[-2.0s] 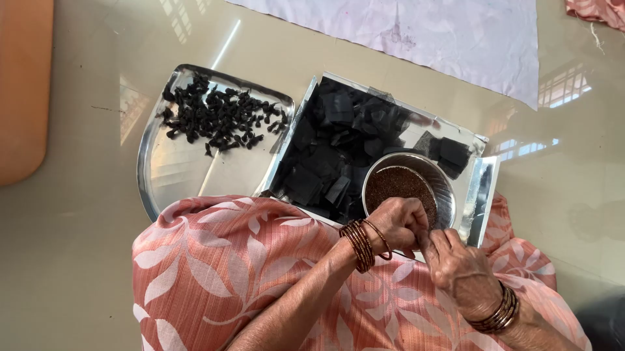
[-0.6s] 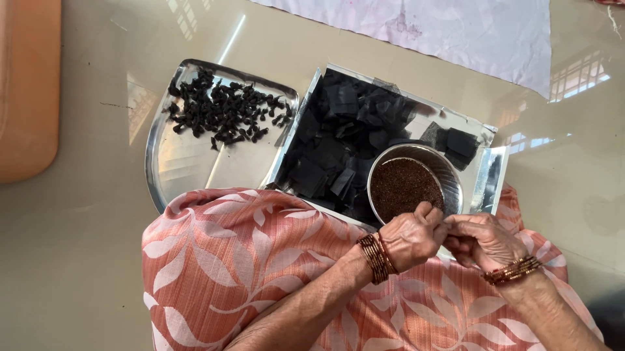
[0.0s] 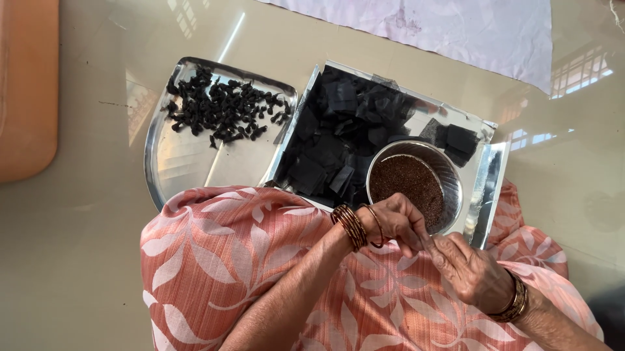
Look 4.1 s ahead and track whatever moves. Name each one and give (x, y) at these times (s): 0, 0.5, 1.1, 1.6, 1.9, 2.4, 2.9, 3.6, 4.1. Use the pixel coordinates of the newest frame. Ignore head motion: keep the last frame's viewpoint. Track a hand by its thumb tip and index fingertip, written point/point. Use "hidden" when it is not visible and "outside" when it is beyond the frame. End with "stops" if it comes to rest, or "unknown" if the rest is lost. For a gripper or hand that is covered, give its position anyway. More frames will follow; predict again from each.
small black cloth bundle: (426, 244) (441, 229) (429, 231) (447, 233) (430, 231) (441, 237) (434, 238) (436, 223) hidden
left hand: (421, 246)/(426, 243) (425, 235)/(438, 220) (427, 228)/(427, 229) (428, 235)/(442, 233) (425, 224)/(426, 228) (434, 234)/(435, 230) (425, 231)/(424, 226) (418, 232)/(426, 224) (263, 90)/(264, 92)
right hand: (446, 260)/(430, 237) (447, 223)/(440, 234) (450, 241)/(436, 221) (457, 231)/(445, 234) (438, 232)/(430, 226) (449, 238)/(443, 232) (450, 239)/(445, 233) (442, 219)/(436, 232) (347, 176)/(346, 175)

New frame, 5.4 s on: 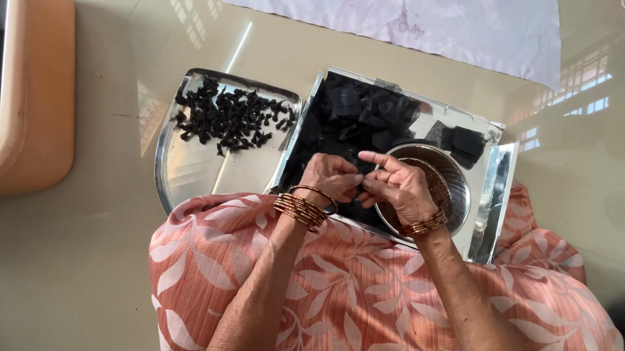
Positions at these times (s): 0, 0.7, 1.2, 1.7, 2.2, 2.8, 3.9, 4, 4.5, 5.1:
thin black fabric scrap: (360, 183) (372, 187) (373, 185) (387, 188) (375, 193) hidden hidden hidden hidden hidden
left hand: (361, 174)/(355, 179) (327, 171)/(323, 159) (343, 145)/(336, 148) (379, 197)/(380, 177) (321, 133)/(318, 120) (328, 132)/(326, 129) (371, 177)/(366, 174) (377, 180)/(367, 178) (380, 183)/(380, 174) (385, 192)/(385, 179)
right hand: (367, 179)/(361, 161) (372, 191)/(367, 185) (366, 195)/(369, 176) (402, 192)/(399, 187) (393, 194)/(388, 182) (360, 198)/(363, 181) (414, 185)/(411, 175) (418, 181)/(410, 176) (405, 199)/(407, 181) (403, 215)/(403, 214)

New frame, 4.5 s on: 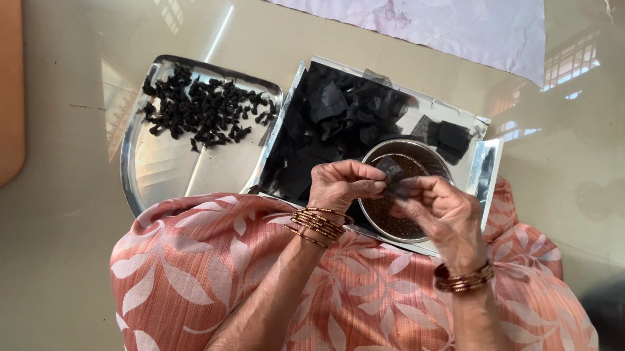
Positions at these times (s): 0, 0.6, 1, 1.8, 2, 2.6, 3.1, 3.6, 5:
sheer black fabric square: (393, 176) (397, 182) (405, 196) (406, 199) (407, 203) (408, 205) (407, 205) (408, 206) (414, 211)
left hand: (379, 183)/(379, 174) (383, 193)/(384, 179) (389, 204)/(394, 185) (395, 213)/(401, 193) (396, 215)/(400, 197) (392, 207)/(399, 198) (394, 208)/(399, 197) (397, 202)/(402, 197) (398, 203)/(393, 207)
right hand: (404, 201)/(407, 182) (397, 214)/(397, 213) (432, 189)/(430, 184) (432, 196)/(418, 200) (418, 205)/(414, 200) (424, 200)/(413, 200) (423, 209)/(417, 197) (418, 210)/(417, 196) (429, 205)/(428, 201)

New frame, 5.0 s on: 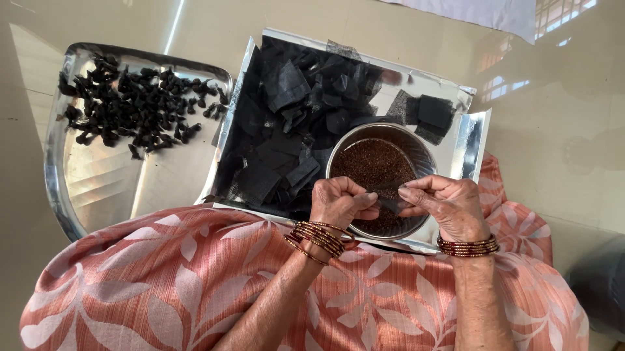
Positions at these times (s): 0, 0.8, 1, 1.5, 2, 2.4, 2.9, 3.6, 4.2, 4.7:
left hand: (373, 192)/(368, 196) (372, 198)/(367, 197) (372, 196)/(367, 197) (374, 191)/(368, 194) (376, 196)/(375, 196) (367, 198)/(370, 192) (377, 195)/(373, 197) (378, 195)/(377, 197) (375, 185)/(373, 190) (383, 189)/(380, 191)
right hand: (406, 191)/(405, 187) (393, 187)/(391, 192) (395, 191)/(389, 189) (413, 196)/(410, 187) (415, 195)/(413, 197) (403, 200)/(399, 191) (396, 197)/(396, 198) (390, 202)/(385, 194) (404, 194)/(399, 186) (400, 196)/(396, 188)

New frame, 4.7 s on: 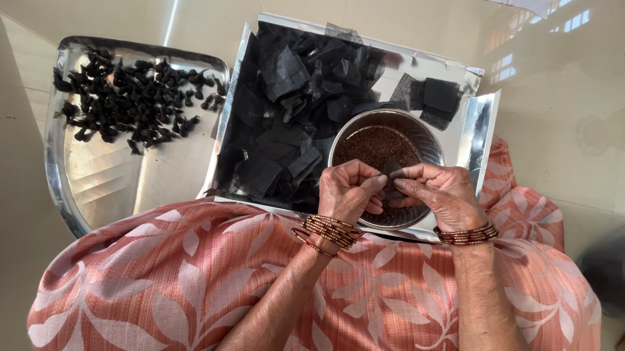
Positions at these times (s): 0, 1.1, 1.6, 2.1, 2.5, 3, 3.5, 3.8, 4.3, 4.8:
sheer black fabric square: (391, 177) (387, 184) (385, 180) (386, 177) (390, 171) (391, 184) (384, 184) (390, 187) (398, 194) (407, 196)
left hand: (383, 177)/(380, 179) (370, 174)/(373, 171) (363, 175)/(371, 169) (377, 184)/(379, 171) (382, 165)/(383, 162) (381, 179)/(377, 174) (379, 159)/(372, 159) (385, 177)/(390, 183) (394, 185)/(393, 187) (402, 187)/(393, 191)
right hand: (401, 183)/(397, 175) (406, 182)/(398, 175) (407, 186)/(398, 173) (398, 183)/(390, 178) (395, 177)/(395, 170) (382, 189)/(378, 178) (392, 186)/(392, 177) (396, 187)/(395, 178) (401, 196)/(395, 189) (410, 200)/(404, 193)

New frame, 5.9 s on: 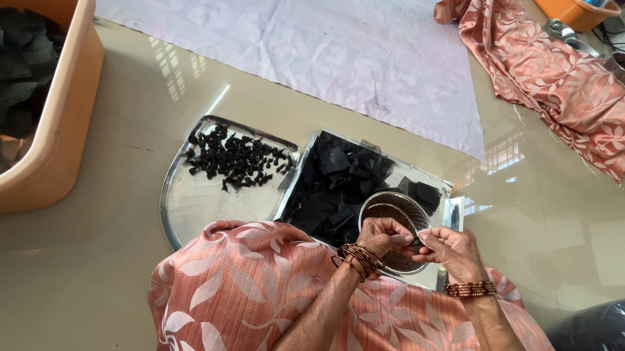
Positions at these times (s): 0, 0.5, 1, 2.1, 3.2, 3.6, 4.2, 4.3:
sheer black fabric square: (416, 240) (416, 245) (416, 252) (422, 257) (428, 267) (416, 264) (406, 289) (406, 291)
left hand: (409, 236)/(407, 236) (410, 240)/(408, 240) (412, 248)/(411, 248) (413, 252)/(411, 250) (426, 263)/(430, 266) (406, 262)/(411, 265) (403, 291)/(407, 286) (403, 292)/(408, 288)
right hand: (422, 233)/(420, 237) (424, 239)/(423, 241) (429, 263)/(413, 247) (424, 273)/(421, 250) (437, 265)/(439, 277) (425, 279)/(423, 248) (415, 310)/(413, 286) (422, 308)/(412, 286)

